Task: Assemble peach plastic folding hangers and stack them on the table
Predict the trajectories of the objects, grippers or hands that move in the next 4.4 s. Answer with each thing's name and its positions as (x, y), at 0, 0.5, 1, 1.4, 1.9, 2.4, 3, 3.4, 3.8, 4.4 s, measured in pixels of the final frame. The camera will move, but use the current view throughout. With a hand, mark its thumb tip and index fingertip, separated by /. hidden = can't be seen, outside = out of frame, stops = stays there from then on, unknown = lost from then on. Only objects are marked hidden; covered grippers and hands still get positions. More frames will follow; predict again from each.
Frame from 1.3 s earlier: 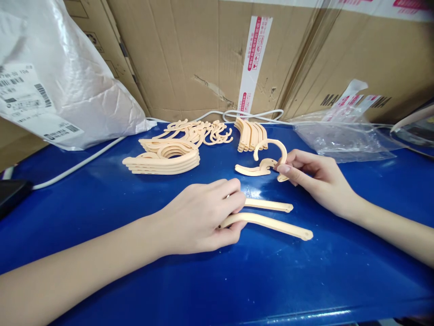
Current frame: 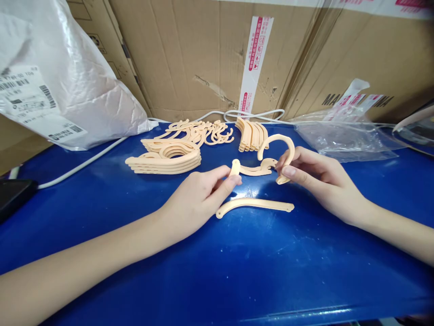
peach plastic hanger hook: (292, 151) (276, 151) (275, 155) (278, 152) (276, 149) (271, 150) (264, 158) (264, 158) (262, 159) (267, 160)
peach curved plastic hanger arm: (229, 178) (225, 195) (230, 182) (231, 179) (235, 188) (235, 188) (219, 187) stops
left hand: (240, 176)/(237, 190) (246, 197)/(222, 208) (238, 186)/(225, 190) (233, 183)/(234, 178) (239, 194)/(248, 173) (237, 193)/(248, 175) (232, 197)/(255, 182) (229, 197)/(257, 186) stops
right hand: (280, 169)/(279, 175) (261, 165)/(270, 160) (258, 174)/(266, 138) (259, 170)/(258, 164) (262, 166)/(266, 146) (262, 169)/(266, 146) (260, 177)/(258, 151) (261, 179)/(258, 156) (257, 179)/(255, 158) (258, 176)/(262, 157)

